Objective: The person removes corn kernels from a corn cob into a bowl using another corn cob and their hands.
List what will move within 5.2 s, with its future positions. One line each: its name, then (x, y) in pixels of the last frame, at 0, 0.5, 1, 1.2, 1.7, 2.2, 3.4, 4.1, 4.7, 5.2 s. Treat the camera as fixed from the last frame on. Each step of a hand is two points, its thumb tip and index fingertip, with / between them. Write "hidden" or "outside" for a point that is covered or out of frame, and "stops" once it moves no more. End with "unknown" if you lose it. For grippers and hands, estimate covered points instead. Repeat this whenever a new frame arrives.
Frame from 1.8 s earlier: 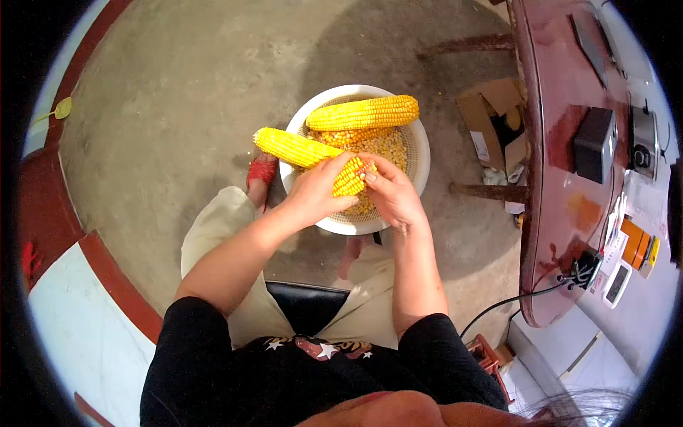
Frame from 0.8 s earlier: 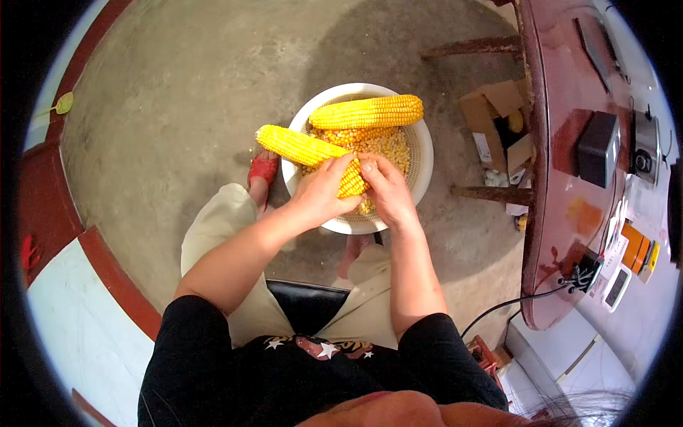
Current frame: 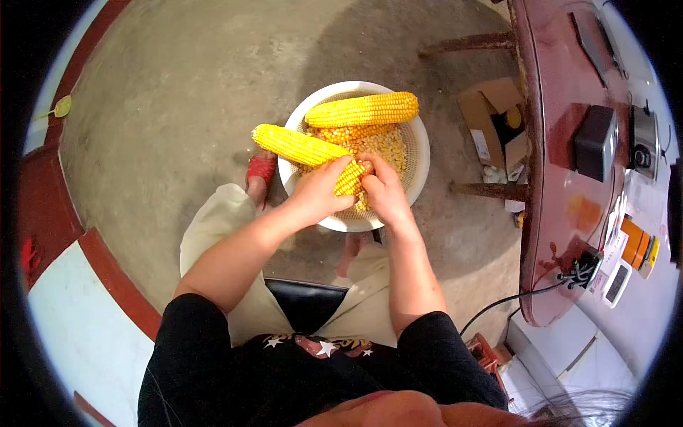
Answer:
right hand: (364, 177)/(359, 157) (366, 164)/(364, 152) (363, 169)/(356, 163) (367, 163)/(358, 163) (370, 162)/(357, 161) (362, 157)/(364, 169) (357, 160)/(356, 156) (356, 162)/(354, 156) (357, 161)/(354, 155) (351, 161)/(350, 154)

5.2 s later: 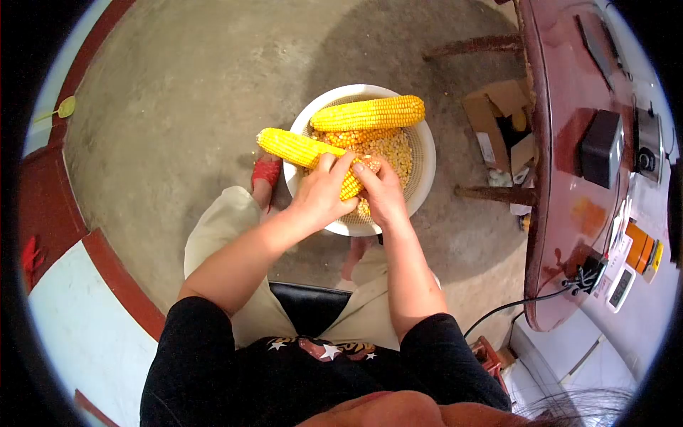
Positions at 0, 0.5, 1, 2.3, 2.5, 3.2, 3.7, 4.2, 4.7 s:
right hand: (357, 166)/(356, 158) (367, 165)/(358, 153) (360, 168)/(359, 157) (369, 166)/(361, 158) (365, 174)/(361, 152) (381, 163)/(372, 162) (383, 173)/(383, 175) (378, 177)/(383, 180) (378, 179)/(382, 175)

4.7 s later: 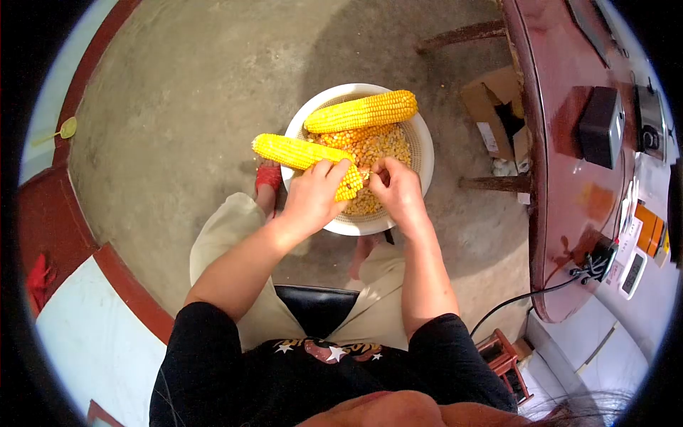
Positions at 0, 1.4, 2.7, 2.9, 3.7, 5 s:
partly shelled yellow corn cob: (348, 184) (345, 180) (348, 181) (347, 176) (344, 173) (340, 160)
left hand: (341, 201)/(347, 162) (355, 200)/(341, 157) (358, 201)/(343, 158) (356, 198)/(340, 153) (354, 194)/(338, 148) (348, 181)/(327, 142)
right hand: (374, 176)/(378, 172) (354, 171)/(356, 170) (362, 161)/(364, 153) (362, 161)/(362, 149) (365, 163)/(360, 147) (373, 153)/(368, 150)

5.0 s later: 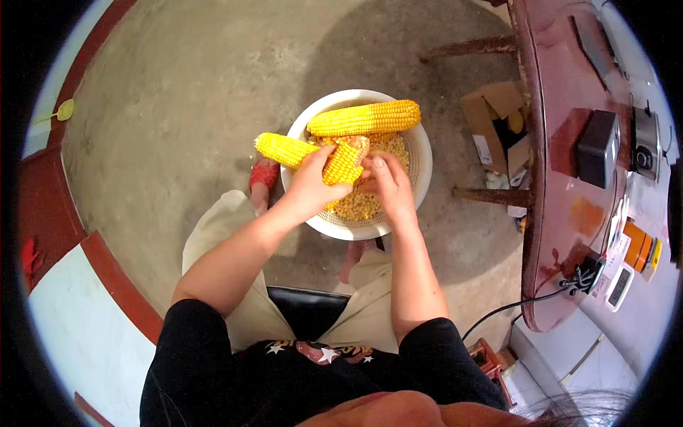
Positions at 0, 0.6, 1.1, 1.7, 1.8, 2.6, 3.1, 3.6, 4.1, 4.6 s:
partly shelled yellow corn cob: (343, 164) (350, 173) (351, 177) (348, 176) (348, 174) (349, 182) (350, 181) (348, 177) (346, 176) (350, 182)
left hand: (349, 185)/(330, 145) (361, 189)/(353, 155) (360, 197)/(348, 155) (354, 195)/(337, 156) (351, 192)/(334, 153) (352, 203)/(340, 159) (351, 202)/(339, 157) (351, 197)/(341, 154) (351, 196)/(340, 152) (353, 206)/(341, 158)
right hand: (376, 160)/(370, 156) (373, 162)/(363, 157) (370, 162)/(364, 160) (373, 165)/(366, 160) (375, 158)/(357, 159) (358, 169)/(353, 163) (364, 167)/(354, 162) (357, 173)/(355, 161) (363, 168)/(354, 161) (360, 164)/(357, 162)

